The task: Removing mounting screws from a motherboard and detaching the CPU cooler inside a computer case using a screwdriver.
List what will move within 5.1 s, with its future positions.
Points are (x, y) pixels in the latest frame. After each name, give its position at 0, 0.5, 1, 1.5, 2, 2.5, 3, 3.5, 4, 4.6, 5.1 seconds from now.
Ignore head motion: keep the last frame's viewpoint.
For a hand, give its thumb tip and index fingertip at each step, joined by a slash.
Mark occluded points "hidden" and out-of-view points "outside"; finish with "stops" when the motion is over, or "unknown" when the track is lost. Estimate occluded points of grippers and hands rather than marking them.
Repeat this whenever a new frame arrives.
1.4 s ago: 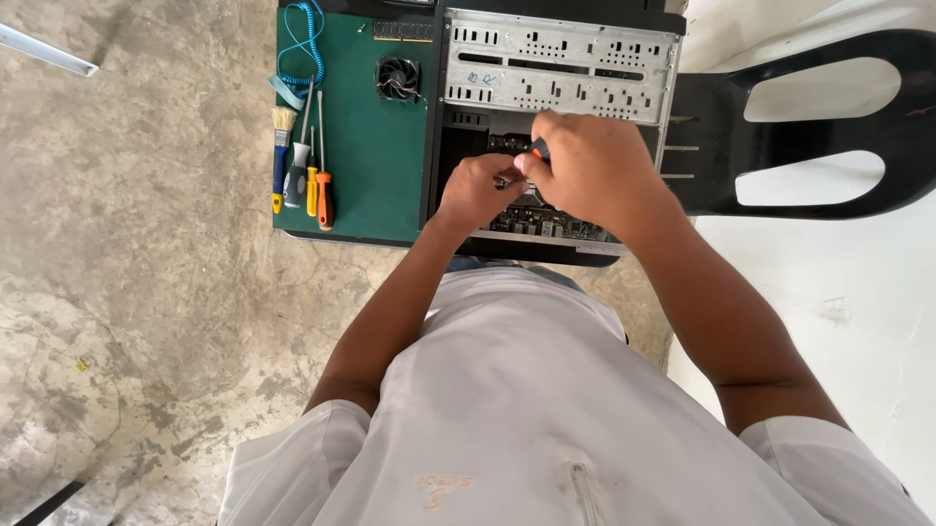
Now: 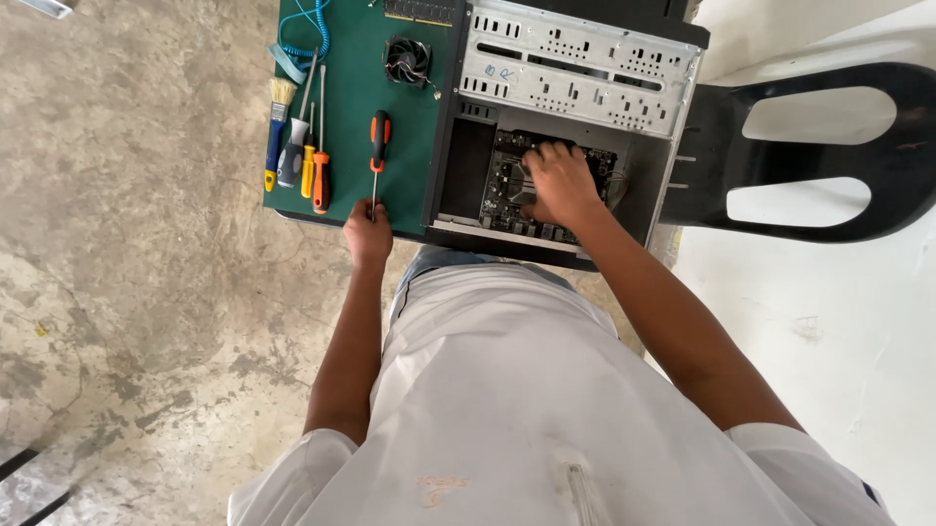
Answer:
orange and black screwdriver: (377, 162) (376, 158) (407, 171) (398, 169) stops
gray finned CPU heatsink: (531, 181) (531, 181) (540, 173) (562, 165) (556, 193) (542, 213) (536, 215) (540, 211) (538, 216) (521, 229) (572, 215)
thin metal retention clip: hidden hidden hidden hidden hidden (541, 212) (533, 215) (537, 212) (533, 215) (514, 211) (358, 70)
left hand: (376, 207)/(376, 201) (378, 212)/(370, 197) (381, 220)/(380, 204) (379, 212)/(374, 200) (489, 197)/(474, 183) (516, 200)/(505, 200) (505, 192)/(503, 210) (519, 207)/(515, 208) (514, 191)/(513, 188) (485, 183)/(490, 183) (324, 92)/(330, 82)
right hand: (524, 209)/(528, 163) (533, 206)/(529, 164) (544, 200)/(555, 155) (558, 196)/(573, 144) (543, 227)/(559, 165) (525, 238)/(545, 183) (528, 243)/(545, 184) (529, 239)/(546, 184) (524, 243)/(547, 188) (519, 262)/(526, 199) (579, 235)/(581, 198)

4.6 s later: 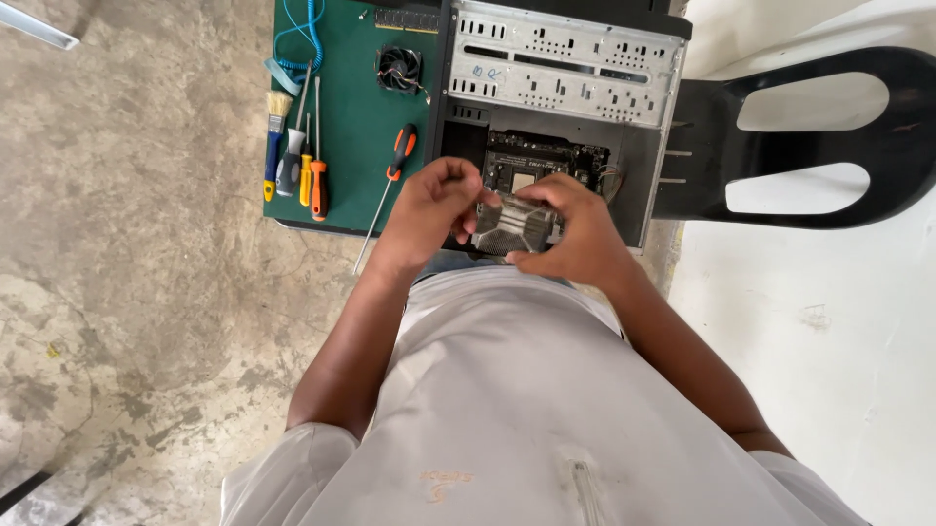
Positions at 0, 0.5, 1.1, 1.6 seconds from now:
gray finned CPU heatsink: (513, 225) (565, 210) (571, 219) (549, 220)
thin metal retention clip: (505, 207) (350, 80) (343, 62) (356, 56)
left hand: (475, 181)/(480, 181) (317, 102)/(323, 92) (316, 72)/(337, 81) (382, 99)/(388, 93)
right hand: (513, 258)/(517, 196) (572, 230)/(573, 193) (576, 240)/(581, 203) (549, 248)/(561, 198)

